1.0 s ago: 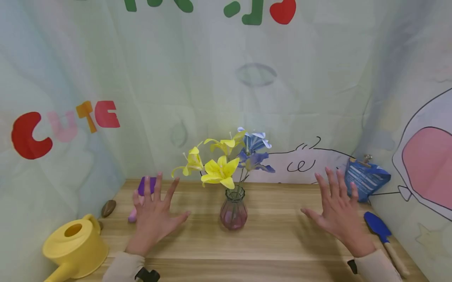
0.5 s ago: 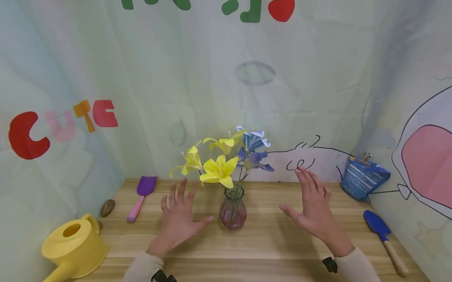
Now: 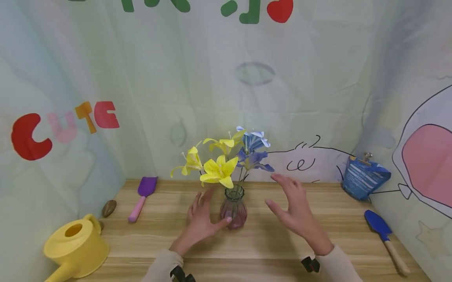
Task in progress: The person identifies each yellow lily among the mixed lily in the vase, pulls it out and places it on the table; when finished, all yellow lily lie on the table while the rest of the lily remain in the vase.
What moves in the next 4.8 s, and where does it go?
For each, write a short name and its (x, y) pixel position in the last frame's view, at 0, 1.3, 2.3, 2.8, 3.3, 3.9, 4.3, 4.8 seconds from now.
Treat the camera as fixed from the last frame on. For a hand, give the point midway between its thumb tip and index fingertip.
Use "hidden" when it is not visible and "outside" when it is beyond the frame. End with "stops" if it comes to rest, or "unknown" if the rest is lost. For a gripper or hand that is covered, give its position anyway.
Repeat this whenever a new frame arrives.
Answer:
yellow lily: (226, 147) (226, 147) (224, 140) (230, 130) (243, 121) (275, 125) (289, 138) (291, 150)
left hand: (214, 201) (222, 208) stops
right hand: (260, 188) (226, 181) (224, 176) (227, 169) (235, 161) (263, 164) (276, 173) (282, 183)

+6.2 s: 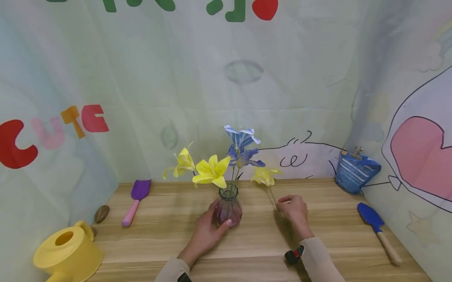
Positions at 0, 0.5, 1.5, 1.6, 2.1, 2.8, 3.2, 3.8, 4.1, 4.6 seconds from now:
right hand: (270, 203) (268, 203) (265, 195) (263, 191) (255, 183) (232, 183) (224, 185) (216, 186) (214, 183) (212, 181)

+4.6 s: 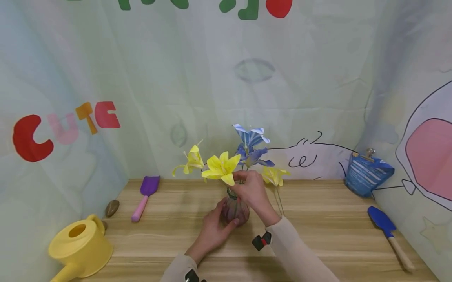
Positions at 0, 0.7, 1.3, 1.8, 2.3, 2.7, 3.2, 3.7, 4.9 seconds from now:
yellow lily: (224, 170) (228, 159) (231, 143) (229, 124) (246, 122) (277, 132) (297, 150) (306, 163) (301, 177)
right hand: (220, 179) (224, 170) (224, 156) (223, 140) (238, 139) (267, 149) (285, 164) (292, 175) (289, 189)

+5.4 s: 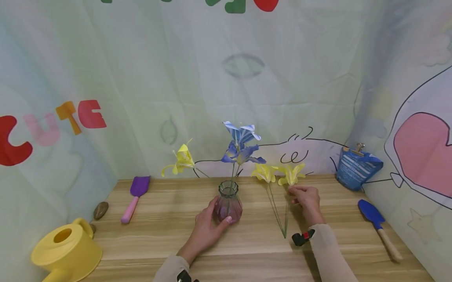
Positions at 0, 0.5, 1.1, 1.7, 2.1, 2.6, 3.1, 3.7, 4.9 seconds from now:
right hand: (280, 187) (281, 188) (286, 185) (283, 174) (273, 166) (251, 169) (226, 177) (208, 177) (201, 176)

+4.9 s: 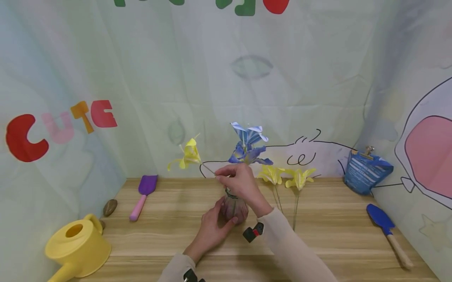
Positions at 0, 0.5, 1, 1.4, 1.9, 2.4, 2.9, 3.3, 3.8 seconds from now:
yellow lily: (191, 154) (196, 137) (210, 122) (242, 113) (289, 127) (313, 145) (324, 162) (325, 173) (319, 181)
right hand: (208, 175) (210, 165) (218, 155) (242, 150) (278, 161) (295, 173) (307, 188) (311, 198) (307, 205)

